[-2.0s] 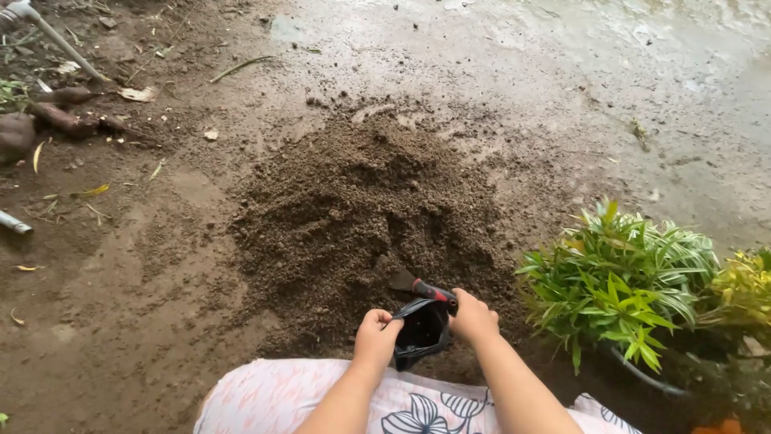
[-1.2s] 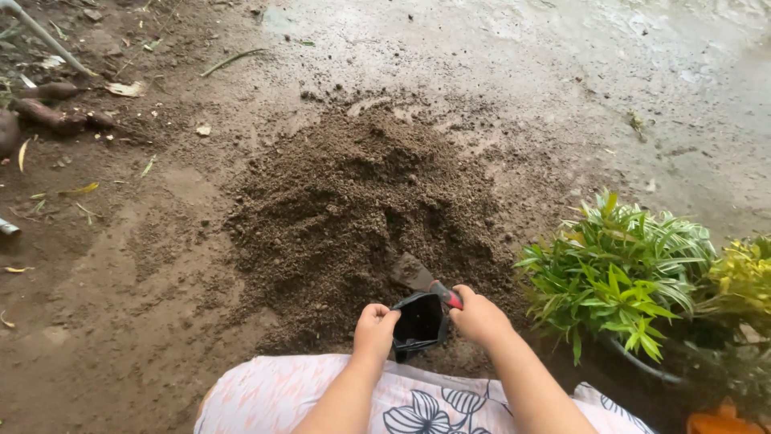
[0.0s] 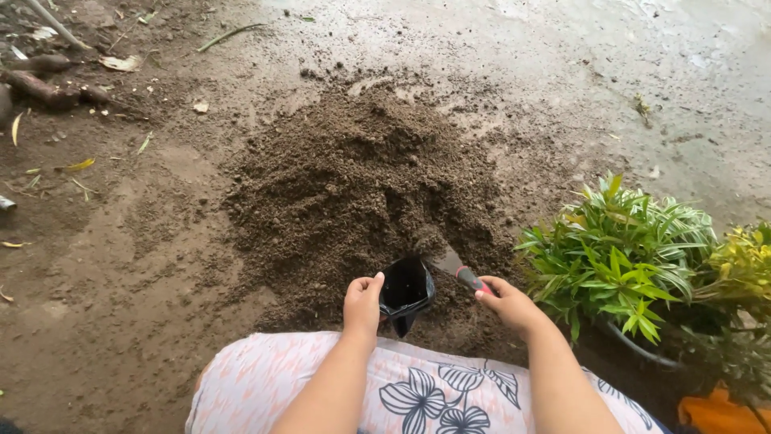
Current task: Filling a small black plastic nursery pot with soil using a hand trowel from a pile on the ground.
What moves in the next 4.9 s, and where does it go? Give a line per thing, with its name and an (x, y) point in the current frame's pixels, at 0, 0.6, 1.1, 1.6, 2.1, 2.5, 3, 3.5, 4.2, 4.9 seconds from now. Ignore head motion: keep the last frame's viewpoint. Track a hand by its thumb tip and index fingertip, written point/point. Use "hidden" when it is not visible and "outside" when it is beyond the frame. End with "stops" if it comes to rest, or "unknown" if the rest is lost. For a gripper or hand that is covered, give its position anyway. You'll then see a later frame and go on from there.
hand trowel with red and gray handle: (463, 272) (464, 278) (466, 253) (450, 280) (468, 270) (474, 264) (462, 292) (461, 287) (467, 281) (464, 269)
right hand: (476, 296)/(478, 283) (496, 299)/(488, 273) (473, 281)/(481, 264) (459, 298)/(462, 291) (490, 295)/(489, 276) (494, 295)/(493, 271) (475, 309)/(478, 303) (475, 304)/(477, 297) (494, 308)/(491, 283) (476, 290)/(482, 277)

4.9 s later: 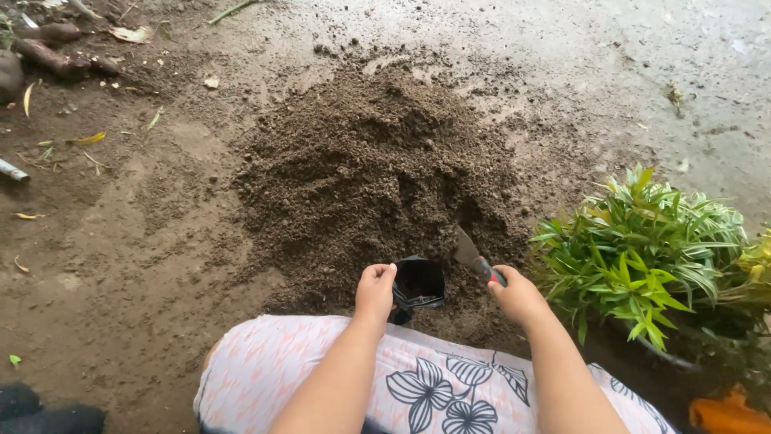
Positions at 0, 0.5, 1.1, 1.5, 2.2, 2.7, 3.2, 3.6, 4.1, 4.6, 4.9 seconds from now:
hand trowel with red and gray handle: (477, 262) (474, 263) (482, 263) (472, 285) (460, 276) (474, 265) (459, 230) (477, 241) (488, 271) (465, 272) (474, 267)
right hand: (489, 284)/(495, 271) (491, 284)/(490, 272) (510, 294)/(507, 266) (482, 300)/(486, 292) (469, 284)/(469, 284) (489, 285)/(489, 272) (470, 262)/(473, 239) (487, 271)/(489, 250) (501, 284)/(501, 277) (477, 279)/(478, 280) (487, 278)/(487, 277)

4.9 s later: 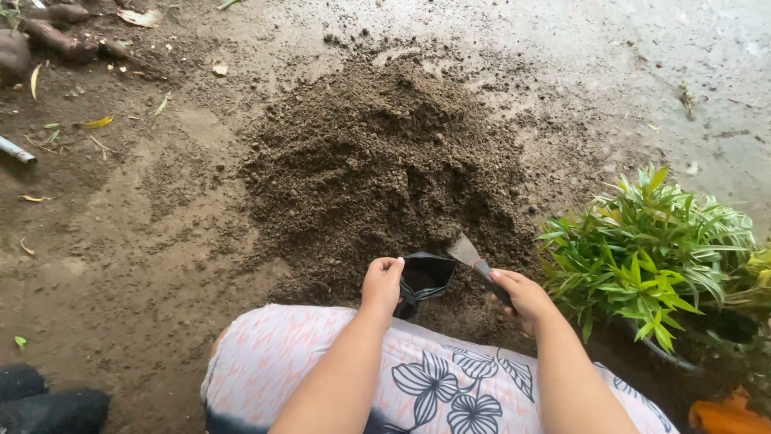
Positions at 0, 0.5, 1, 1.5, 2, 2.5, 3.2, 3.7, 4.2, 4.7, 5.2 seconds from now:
hand trowel with red and gray handle: (479, 265) (487, 272) (485, 268) (468, 269) (486, 264) (485, 245) (439, 249) (484, 315) (461, 246) (464, 235) (462, 275)
right hand: (493, 276)/(493, 275) (506, 295)/(508, 273) (490, 280)/(495, 277) (476, 280)/(479, 279) (505, 283)/(509, 282) (486, 283)/(495, 280) (434, 295)/(440, 278) (497, 320)/(505, 315) (480, 245)/(481, 240) (475, 256)/(483, 235) (468, 298)/(483, 288)

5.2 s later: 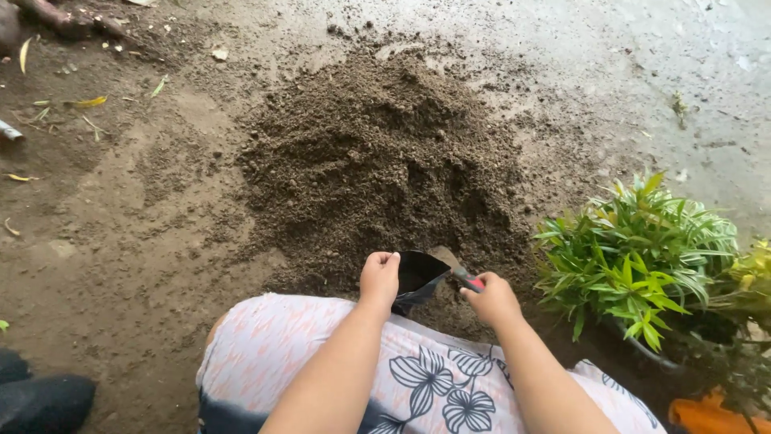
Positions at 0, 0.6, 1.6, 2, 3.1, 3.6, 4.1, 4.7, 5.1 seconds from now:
hand trowel with red and gray handle: (459, 271) (452, 269) (486, 233) (469, 251) (478, 256) (528, 226) (459, 246) (481, 241) (488, 246)
right hand: (464, 293)/(479, 284) (450, 285)/(460, 277) (492, 266)/(494, 241) (470, 276)/(477, 258) (492, 275)/(491, 259) (518, 249)/(530, 237) (459, 269)/(464, 255) (497, 258)/(492, 245) (506, 275)/(506, 247)

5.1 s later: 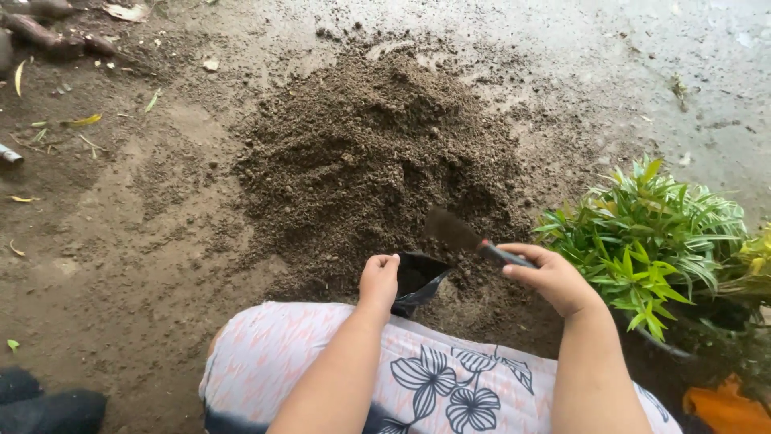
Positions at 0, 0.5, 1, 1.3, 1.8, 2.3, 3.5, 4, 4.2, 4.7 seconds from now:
hand trowel with red and gray handle: (484, 246) (471, 219) (457, 210) (474, 242) (467, 252) (472, 249) (466, 256) (459, 255) (465, 251) (471, 269)
right hand: (503, 275)/(503, 246) (477, 247)/(481, 227) (463, 241)/(464, 220) (482, 274)/(489, 252) (474, 278)/(484, 263) (477, 279)/(483, 259) (470, 285)/(478, 263) (468, 284)/(473, 265) (475, 281)/(477, 259) (504, 300)/(494, 267)

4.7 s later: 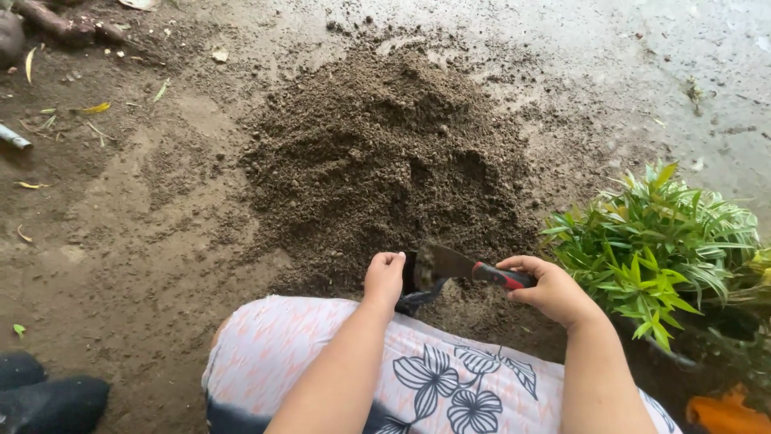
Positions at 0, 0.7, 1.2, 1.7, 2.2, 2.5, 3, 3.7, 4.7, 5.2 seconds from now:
hand trowel with red and gray handle: (477, 270) (472, 251) (463, 257) (461, 256) (478, 256) (490, 260) (489, 261) (471, 251) (468, 209) (443, 197)
right hand: (510, 303)/(501, 269) (479, 282)/(484, 256) (466, 279)/(471, 267) (467, 277)/(471, 265) (498, 290)/(494, 261) (507, 299)/(505, 267) (491, 287)/(498, 268) (488, 277)/(486, 256) (477, 238)/(480, 221) (459, 228)/(449, 204)

